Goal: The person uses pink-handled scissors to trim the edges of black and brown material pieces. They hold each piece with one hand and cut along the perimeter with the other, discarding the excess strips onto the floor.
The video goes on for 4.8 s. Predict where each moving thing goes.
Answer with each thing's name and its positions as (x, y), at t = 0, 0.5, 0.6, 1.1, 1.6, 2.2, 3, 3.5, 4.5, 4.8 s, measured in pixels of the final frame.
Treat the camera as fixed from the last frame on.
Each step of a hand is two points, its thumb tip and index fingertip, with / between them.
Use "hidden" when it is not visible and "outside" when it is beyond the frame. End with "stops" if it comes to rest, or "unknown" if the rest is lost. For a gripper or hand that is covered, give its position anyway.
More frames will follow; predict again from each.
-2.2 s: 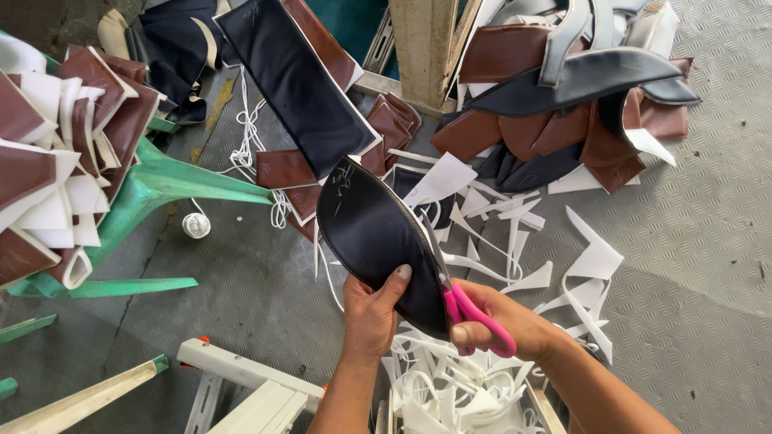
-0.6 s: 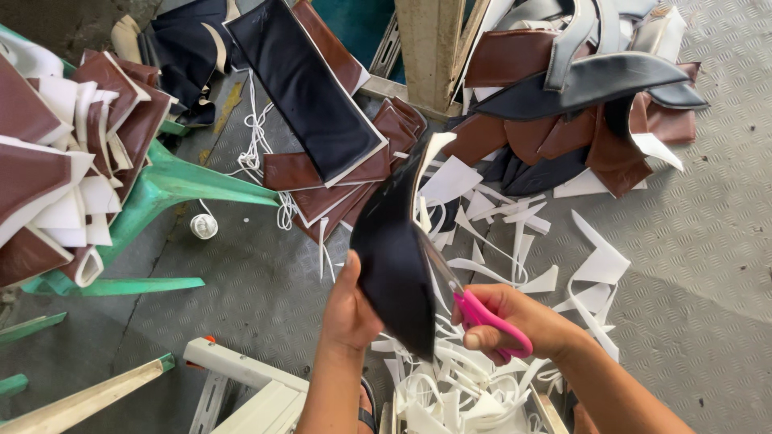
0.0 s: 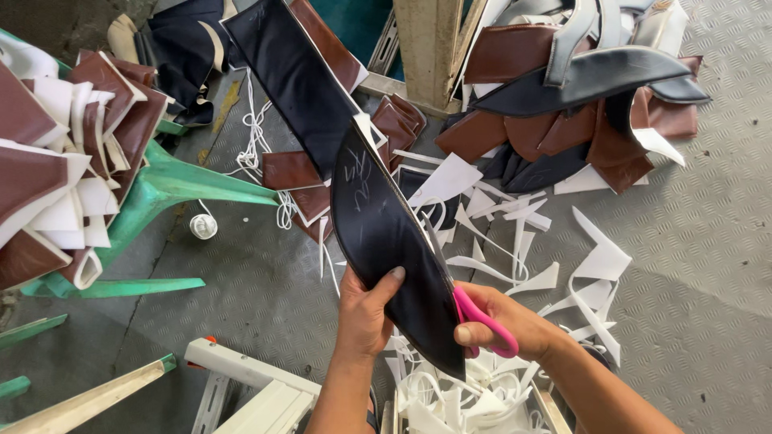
pink-handled scissors: (466, 306) (465, 300) (463, 299) (466, 320) (463, 314) (466, 313) (463, 294) (463, 304) (458, 326) (458, 318)
long curved black leather piece: (392, 247) (394, 248) (394, 249) (396, 280) (377, 254) (384, 259) (401, 261) (398, 264) (394, 292) (402, 285)
left hand: (400, 272)/(390, 242) (404, 272)/(392, 242) (404, 273)/(393, 243) (368, 263)/(379, 243) (386, 267)/(385, 248) (390, 270)/(386, 247) (408, 281)/(407, 259) (395, 266)/(396, 249) (382, 263)/(379, 248) (392, 266)/(390, 253)
right hand: (458, 335)/(432, 313) (455, 330)/(430, 302) (453, 330)/(432, 305) (451, 361)/(429, 328) (452, 349)/(424, 318) (459, 347)/(429, 320) (460, 328)/(438, 306) (457, 341)/(423, 306) (449, 363)/(418, 333) (447, 353)/(431, 333)

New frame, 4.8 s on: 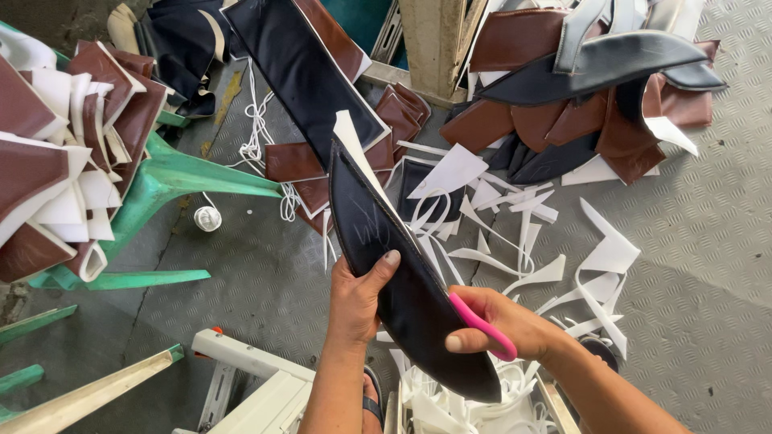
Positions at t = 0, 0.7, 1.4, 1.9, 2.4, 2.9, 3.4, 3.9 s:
pink-handled scissors: (462, 309) (465, 302) (466, 295) (467, 284) (474, 278) (454, 296) (457, 288) (460, 285)
long curved black leather piece: (404, 275) (417, 279) (425, 278) (426, 271) (432, 278) (424, 304) (422, 299) (417, 302)
left hand: (394, 256)/(392, 242) (413, 262)/(404, 235) (425, 271)/(405, 225) (432, 286)/(423, 238) (438, 303)/(435, 250) (423, 274)/(415, 231) (428, 281)/(423, 236) (425, 287)/(425, 241)
right hand: (450, 345)/(434, 324) (452, 334)/(428, 312) (452, 323)/(441, 310) (462, 314)/(458, 303) (465, 305)/(444, 285) (453, 330)/(437, 313) (453, 321)/(444, 307) (451, 317)/(447, 303)

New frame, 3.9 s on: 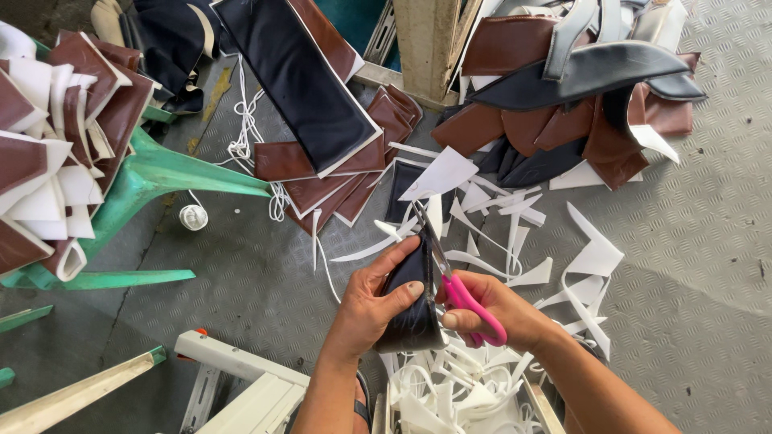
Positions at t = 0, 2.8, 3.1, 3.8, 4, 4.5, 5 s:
pink-handled scissors: (454, 287) hidden (629, 305) (500, 271) (484, 264) (408, 336) (427, 316)
long curved black leather piece: (410, 304) (600, 99) stops
square black leather piece with white backing: (417, 195) (409, 190) (434, 257) (430, 260) (363, 211) (292, 199) (333, 202)
left hand: (419, 288)/(419, 242) (398, 220)/(382, 214) (424, 284)/(430, 288) (412, 291)/(423, 271) (368, 253)/(362, 225) (320, 237)/(311, 216) (354, 242)/(360, 225)

